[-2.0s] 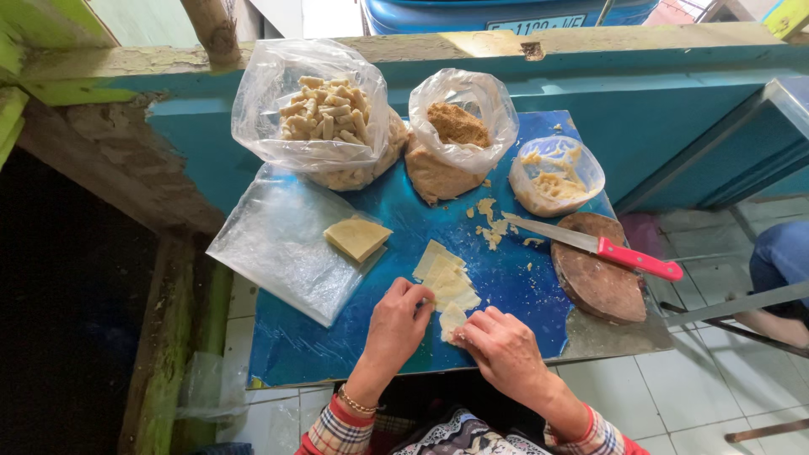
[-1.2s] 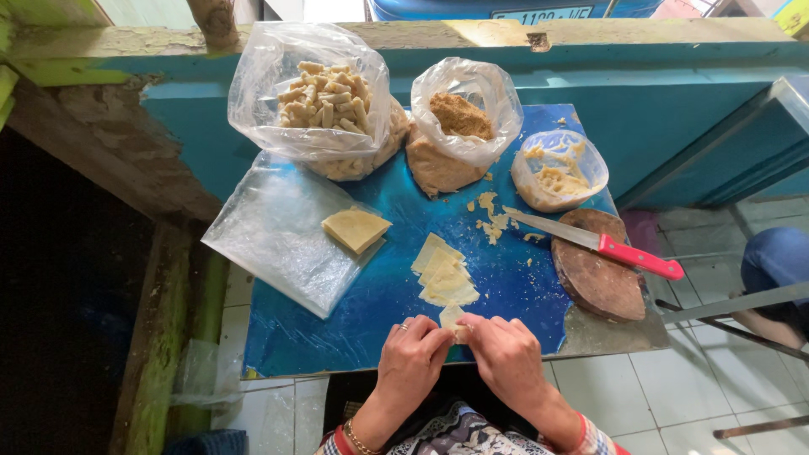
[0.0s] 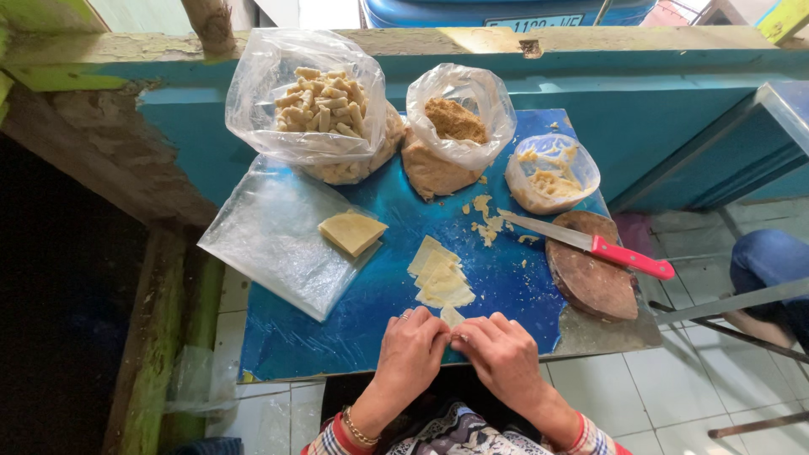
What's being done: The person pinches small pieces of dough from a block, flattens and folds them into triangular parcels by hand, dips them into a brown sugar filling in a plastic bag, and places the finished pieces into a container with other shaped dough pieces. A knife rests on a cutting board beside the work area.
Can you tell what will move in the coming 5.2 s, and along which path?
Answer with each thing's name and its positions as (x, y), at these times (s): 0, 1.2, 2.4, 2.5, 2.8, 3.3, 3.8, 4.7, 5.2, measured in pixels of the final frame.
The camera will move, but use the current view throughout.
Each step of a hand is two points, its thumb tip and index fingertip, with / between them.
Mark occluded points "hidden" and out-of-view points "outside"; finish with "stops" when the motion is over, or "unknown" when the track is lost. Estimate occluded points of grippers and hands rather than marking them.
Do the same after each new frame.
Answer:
small pale plastic spoon: hidden hidden hidden hidden (459, 138) (485, 115) (459, 271) (491, 171) (475, 137)
left hand: (446, 334)/(443, 337) (445, 326)/(444, 324) (441, 320)/(439, 322) (443, 321)/(441, 323) (438, 319)/(437, 322) (434, 315)/(433, 316) (431, 298)/(437, 283) (421, 304)/(416, 294) (429, 303)/(420, 298)
right hand: (456, 342)/(460, 334) (457, 337)/(460, 326) (435, 79)/(437, 66) (460, 98)/(469, 98) (471, 144)/(470, 141) (502, 113)/(501, 116) (476, 269)/(477, 267) (513, 167)/(511, 164) (475, 230)/(479, 234)

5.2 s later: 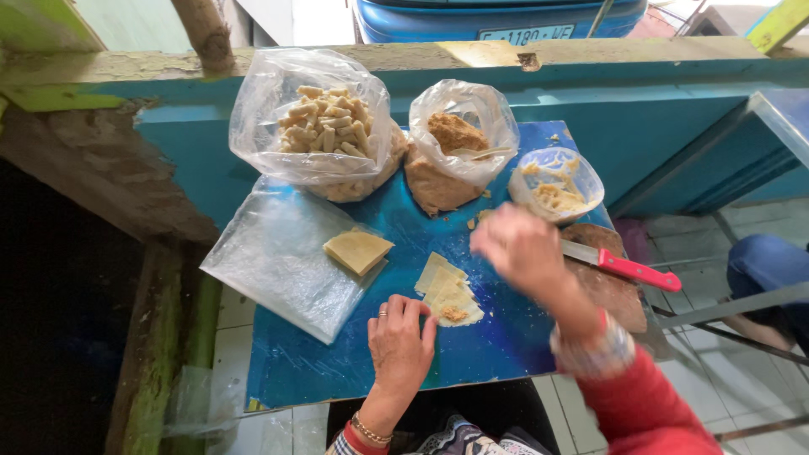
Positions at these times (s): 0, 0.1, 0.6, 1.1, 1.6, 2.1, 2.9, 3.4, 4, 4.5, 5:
thin pale dough wrapper: (454, 307) (454, 307) (453, 310) (447, 313) (458, 332) (460, 332) (458, 330) (458, 329) (455, 329) (457, 328) hidden
left hand: (435, 318)/(426, 314) (434, 317)/(428, 313) (446, 320)/(444, 313) (440, 316)/(440, 305) (433, 327)/(433, 316) (451, 341)/(450, 339) (451, 344)/(447, 345) (449, 339)/(448, 338) (448, 336)/(450, 324) (453, 338)/(447, 331) (448, 327)/(446, 311)
right hand: (480, 244)/(484, 249) (479, 306)/(488, 299) (464, 324)/(466, 311) (458, 322)/(452, 308) (465, 347)/(467, 341) (466, 345)/(463, 335) (461, 350)/(463, 341) (460, 345)/(465, 336) (466, 339)/(460, 316) (462, 334)/(462, 318) (417, 156)/(397, 130)

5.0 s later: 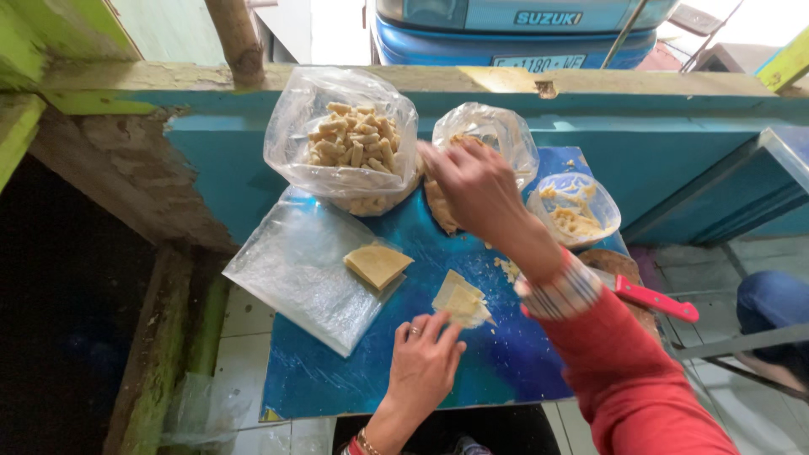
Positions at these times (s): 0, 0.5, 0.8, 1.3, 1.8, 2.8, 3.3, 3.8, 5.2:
small pale plastic spoon: (492, 176) (489, 177) (479, 167) (481, 164) (486, 210) (486, 274) (483, 176) stops
thin pale dough wrapper: (466, 308) (466, 308) (466, 308) (466, 308) (466, 308) (466, 308) (466, 308) (467, 310) (466, 329)
left hand: (461, 346)/(459, 330) (460, 345)/(457, 333) (456, 343)/(450, 331) (454, 343)/(449, 331) (445, 334)/(443, 321) (439, 326)/(443, 310) (440, 320)/(435, 317) (447, 317)/(439, 315) (435, 314)/(439, 300)
right hand: (439, 175)/(422, 148) (501, 179)/(505, 173) (482, 156)/(487, 156) (491, 153)/(484, 151) (508, 207)/(501, 204) (506, 271)/(500, 265) (492, 200)/(498, 192) (481, 310)/(487, 306) (476, 334)/(471, 331)

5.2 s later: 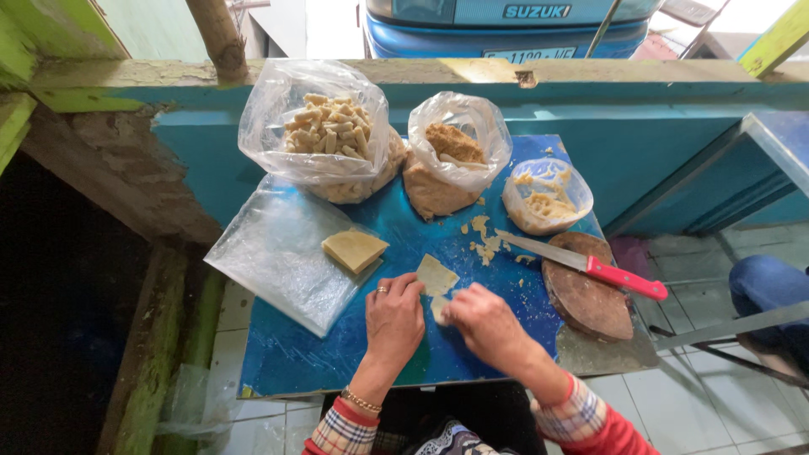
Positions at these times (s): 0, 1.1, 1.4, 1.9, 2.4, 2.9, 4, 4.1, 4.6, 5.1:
small pale plastic spoon: (461, 163) (461, 163) (461, 163) (461, 163) (461, 163) hidden (459, 164) (464, 158) (459, 160) (477, 151)
left hand: (417, 300)/(421, 286) (437, 346)/(435, 339) (436, 332)/(432, 333) (433, 321)/(433, 320) (434, 316)/(430, 311) (433, 308)/(430, 300) stops
right hand: (457, 318)/(451, 315) (442, 331)/(446, 327) (447, 336)/(448, 332) (445, 330)/(445, 319) (442, 330)/(440, 306) (382, 101)/(380, 76) (459, 159)/(454, 159) (465, 155)/(457, 156) (457, 156)/(453, 155) (488, 149)/(485, 146)

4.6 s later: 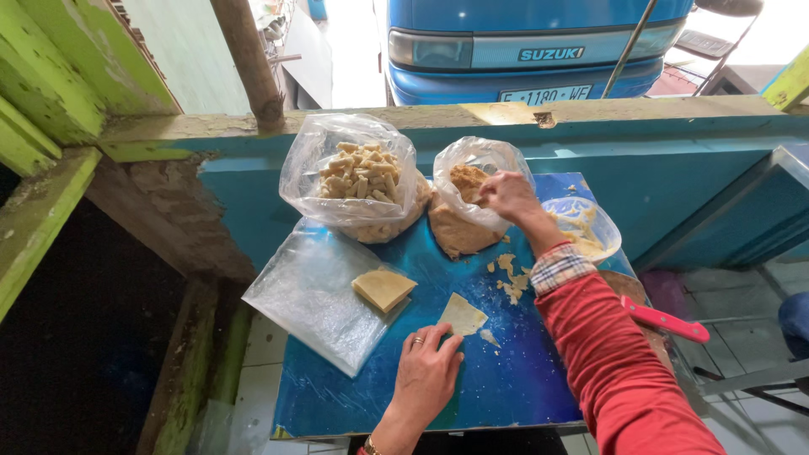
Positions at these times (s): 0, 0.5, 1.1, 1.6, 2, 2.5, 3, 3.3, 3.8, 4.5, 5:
small pale plastic spoon: (482, 196) (500, 188) (500, 189) (504, 183) (483, 284) (471, 311) (491, 181) (477, 185) stops
left hand: (458, 358)/(459, 340) (458, 353)/(460, 339) (458, 353)/(458, 341) (460, 354)/(462, 342) (436, 333)/(439, 320) (441, 328)/(448, 318) (439, 325)/(433, 323) (443, 329)/(433, 325) (452, 323)/(446, 318) (453, 325)/(451, 325) (463, 356)/(456, 343)
right hand: (480, 193)/(476, 192) (511, 186)/(508, 183) (510, 193)/(506, 190) (515, 188)/(512, 185) (500, 290)/(496, 287) (496, 326)/(483, 312) (505, 189)/(496, 174) (490, 287)/(492, 286) (482, 316)/(489, 307) (467, 334)/(463, 319) (468, 337)/(470, 333)

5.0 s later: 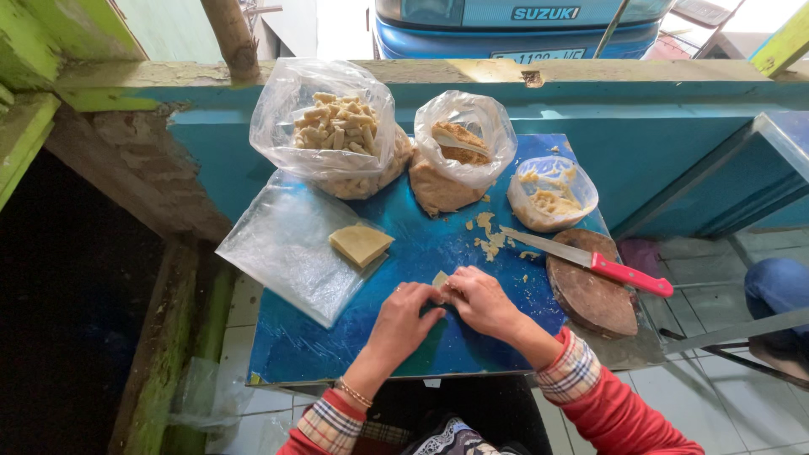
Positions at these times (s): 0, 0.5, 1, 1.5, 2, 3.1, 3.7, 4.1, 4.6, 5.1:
left hand: (440, 313)/(434, 300) (434, 291)/(430, 289) (440, 296)/(434, 298) (434, 295)/(434, 296) (427, 278)/(432, 268) (338, 253)/(333, 240) (352, 242)/(344, 223) (347, 238)/(344, 230) (351, 243)/(338, 232) (353, 249)/(332, 236)
right hand: (446, 295)/(448, 291) (445, 306)/(446, 297) (450, 303)/(454, 299) (448, 302)/(447, 289) (450, 306)/(444, 278) (372, 239)/(377, 226) (369, 243)/(369, 227) (363, 256)/(361, 241) (356, 245)/(357, 238) (363, 247)/(362, 240)

